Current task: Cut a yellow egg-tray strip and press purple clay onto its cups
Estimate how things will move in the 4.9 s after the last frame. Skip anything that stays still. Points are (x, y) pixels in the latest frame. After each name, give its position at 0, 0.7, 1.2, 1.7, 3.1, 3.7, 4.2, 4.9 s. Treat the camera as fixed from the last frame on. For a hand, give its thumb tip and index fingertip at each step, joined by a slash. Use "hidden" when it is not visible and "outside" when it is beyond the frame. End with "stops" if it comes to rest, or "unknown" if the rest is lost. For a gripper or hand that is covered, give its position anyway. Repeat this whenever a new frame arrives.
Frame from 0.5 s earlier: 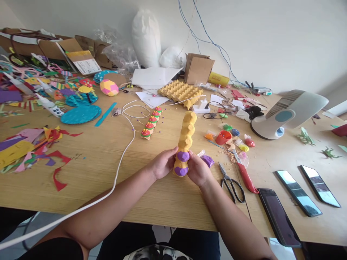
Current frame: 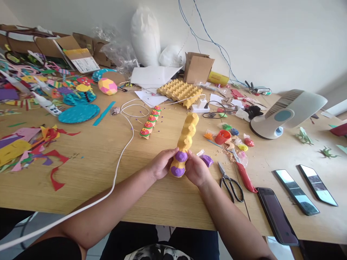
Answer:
right hand: (187, 150)/(181, 152) (190, 147)/(183, 150) (188, 149)/(184, 151) (184, 154)/(183, 156) (187, 153)/(186, 155) (188, 152)/(187, 156) (187, 152)/(187, 157) (188, 153)/(185, 155)

